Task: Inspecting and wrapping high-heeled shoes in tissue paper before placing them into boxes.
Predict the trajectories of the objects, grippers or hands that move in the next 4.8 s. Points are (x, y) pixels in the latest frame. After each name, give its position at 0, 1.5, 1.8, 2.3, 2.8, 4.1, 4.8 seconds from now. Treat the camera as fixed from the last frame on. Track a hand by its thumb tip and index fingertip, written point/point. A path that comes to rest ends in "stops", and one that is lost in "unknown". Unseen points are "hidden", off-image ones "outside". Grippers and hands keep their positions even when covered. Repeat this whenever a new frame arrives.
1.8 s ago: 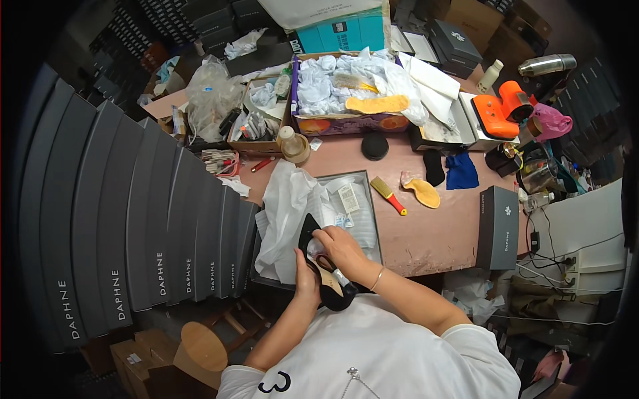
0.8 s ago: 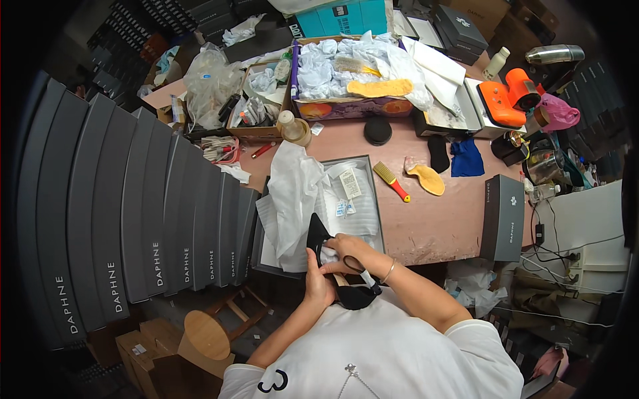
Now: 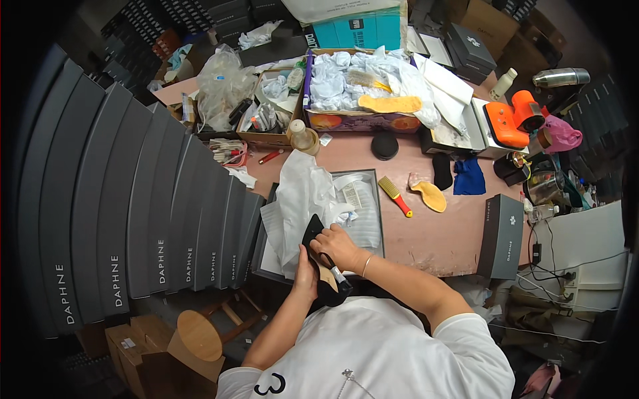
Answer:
black pointed high-heeled shoe: (323, 259) (327, 272) (321, 260) (322, 258) (315, 252) (338, 248) (316, 231)
crumpled white paper stuffing: (345, 213) (345, 213) (345, 213) (345, 213) (338, 223) (338, 239) (318, 219)
white toe insert: hidden (343, 223) (335, 247) (316, 248) (309, 243) (337, 231) (320, 214)
ribbed white foam sheet: (359, 219) (359, 219) (359, 219) (359, 219) (359, 219) (359, 219) (352, 234)
left hand: (301, 243)/(324, 243) (299, 244)/(326, 243) (295, 250)/(325, 248) (312, 252)/(329, 254) (314, 251)/(328, 250) (326, 240)/(350, 252) (303, 228)/(295, 217)
right hand: (323, 254)/(319, 247) (353, 225)/(357, 219) (343, 252)/(346, 245) (322, 263)/(321, 256) (344, 231)/(344, 221) (337, 250)/(349, 229) (350, 216)/(366, 191)

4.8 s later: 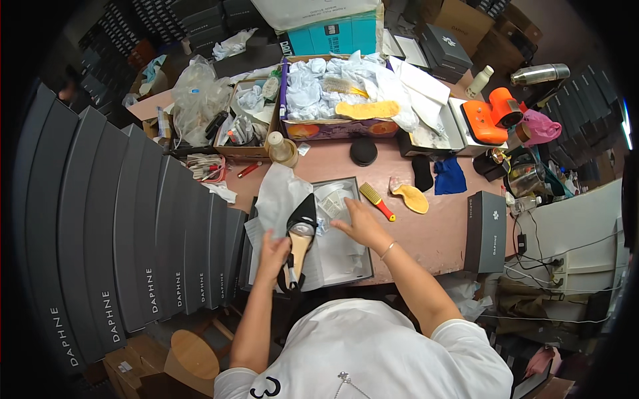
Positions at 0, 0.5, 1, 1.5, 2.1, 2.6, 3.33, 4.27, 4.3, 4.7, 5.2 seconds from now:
black pointed high-heeled shoe: (300, 242) (269, 237) stops
black pointed high-heeled shoe: hidden hidden hidden (343, 196) (339, 239) (351, 238) (350, 245) (324, 268) (325, 268) (327, 270) (305, 270)
crumpled white paper stuffing: hidden hidden hidden hidden hidden hidden (378, 251) (320, 257) (321, 257) (325, 269) hidden
white tissue shoe wrapper: hidden (336, 208) (336, 208) (349, 227) (327, 212) (327, 206) (340, 231) stops
ribbed white foam sheet: (337, 244) (320, 237) (328, 236) (302, 226) stops
left hand: (287, 240)/(277, 229) (336, 226)/(327, 222) (381, 265)/(384, 247) (319, 231)/(328, 227) (322, 220)/(328, 216) (273, 184)/(282, 177) (345, 222)/(366, 238) (297, 259)/(314, 252) (297, 259)/(314, 252) (296, 262)/(321, 254) (275, 263)/(310, 261)
right hand: (333, 225)/(347, 199) (354, 242)/(348, 233) (369, 269)/(361, 263) (358, 202)/(354, 179) (346, 269)/(341, 237) (357, 277)/(358, 243) (405, 267)/(399, 252) (321, 269)/(322, 246) (321, 270)/(322, 248) (324, 281)/(324, 260) (313, 258)/(311, 249)

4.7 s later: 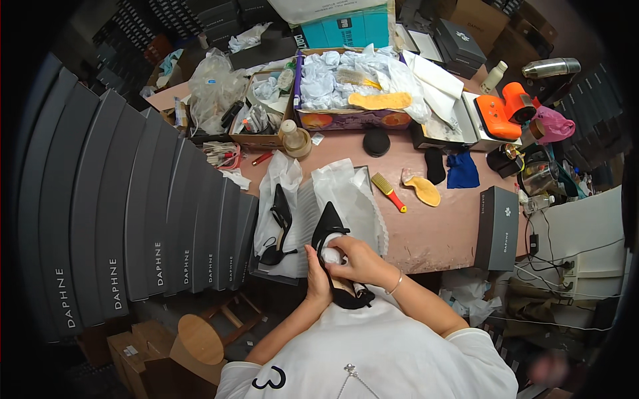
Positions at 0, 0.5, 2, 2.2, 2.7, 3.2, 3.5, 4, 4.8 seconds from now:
black pointed high-heeled shoe: (334, 256) (313, 255) (321, 270) (313, 267) (315, 279) (321, 257) (327, 252) (321, 258) (324, 250)
crumpled white paper stuffing: (332, 255) hidden hidden hidden hidden hidden hidden hidden (321, 243)
white toe insert: hidden hidden hidden hidden hidden (350, 233) (344, 251) (320, 255) (317, 236)
left hand: (304, 246)/(330, 241) (284, 247)/(318, 247) (292, 227)/(308, 234) (290, 228)/(297, 231) (296, 243)/(302, 234) (299, 252)/(323, 247) (303, 248)/(330, 239) (321, 262)/(326, 255) (319, 246)/(330, 246)
right hand: (331, 267)/(332, 246) (321, 244)/(320, 235) (290, 266)/(308, 261) (282, 255)/(298, 266) (318, 279)/(322, 276) (366, 237)/(360, 230) (359, 250)/(354, 235) (338, 244)/(341, 225) (334, 250)/(333, 241)

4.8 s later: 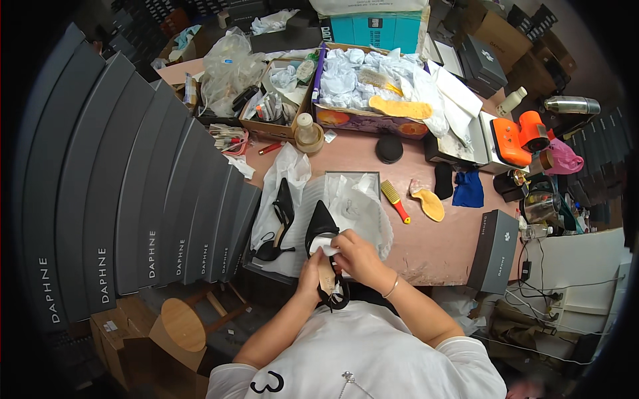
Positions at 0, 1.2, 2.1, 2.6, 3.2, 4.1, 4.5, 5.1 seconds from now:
black pointed high-heeled shoe: (281, 218) (281, 218) (281, 218) (284, 212) (341, 200) (386, 241) (391, 242) (369, 249)
black pointed high-heeled shoe: (326, 253) (321, 259) (339, 254) (251, 265) (320, 233) (341, 238) (340, 236) (350, 246)
crumpled white paper stuffing: (324, 246) (321, 249) (341, 238) (249, 257) hidden hidden hidden hidden
white toe insert: (321, 238) (319, 243) (341, 232) (248, 251) (320, 221) (343, 215) (340, 224) hidden
white tissue shoe wrapper: (356, 209) (357, 225) (366, 190) stops
left hand: (319, 248)/(330, 249) (319, 255)/(329, 257) (325, 243)/(346, 253) (253, 273)/(260, 267) (314, 235)/(328, 240) (328, 242)/(349, 251) (314, 236)/(342, 229) (341, 268)/(342, 249)
right hand: (337, 255)/(337, 246) (351, 216)/(355, 198) (336, 242)/(358, 205) (280, 230)/(295, 217) (328, 225)/(338, 214) (383, 252)/(369, 245) (388, 256)/(378, 246) (381, 267)/(369, 249)

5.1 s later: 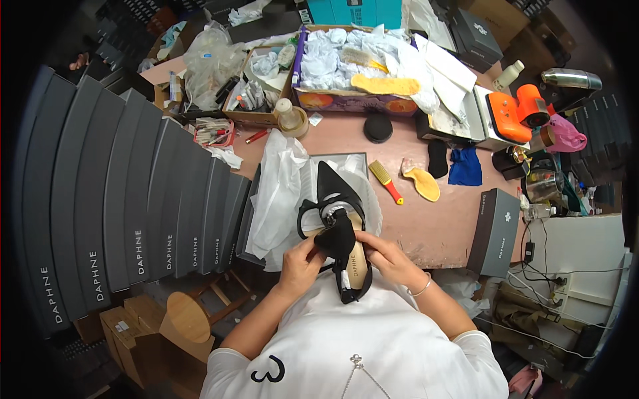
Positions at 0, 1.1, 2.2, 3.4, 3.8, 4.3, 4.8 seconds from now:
black pointed high-heeled shoe: (347, 234) (362, 210) (360, 188) (318, 205) (307, 208) (317, 224) (337, 229)
black pointed high-heeled shoe: (332, 231) (326, 208) (282, 216) stops
black polishing sponge: (437, 159) (437, 159) (425, 145) (360, 199) (400, 181) (418, 150) (418, 150)
left hand: (326, 254)/(326, 234) (324, 210)/(332, 207) (371, 197)/(364, 192) (319, 233)/(314, 214) (309, 202)/(317, 200) (304, 212)/(326, 217) (331, 235)/(346, 229)
right hand: (366, 252)/(354, 233) (366, 211)/(356, 214) (423, 159)/(428, 146) (369, 217)/(352, 205) (405, 198)/(401, 181) (369, 208)/(367, 196) (352, 231)/(348, 193)

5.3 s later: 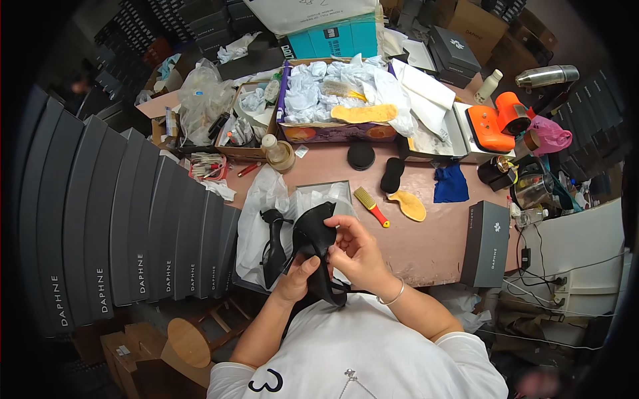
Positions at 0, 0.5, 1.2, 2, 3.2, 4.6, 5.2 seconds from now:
black pointed high-heeled shoe: (316, 251) (312, 251) (314, 251) (314, 250) (321, 255) (336, 231) (319, 262)
left hand: (315, 258)/(328, 253) (309, 258)/(323, 251) (311, 256)/(324, 249) (323, 265)/(328, 253) (315, 254)/(331, 254) (332, 255)/(323, 244) (285, 262)/(273, 242)
right hand: (330, 250)/(327, 223) (326, 249)/(322, 221) (327, 248)/(322, 220) (333, 253)/(330, 230) (335, 250)/(335, 237) (372, 209)/(358, 202) (373, 240)/(353, 256)

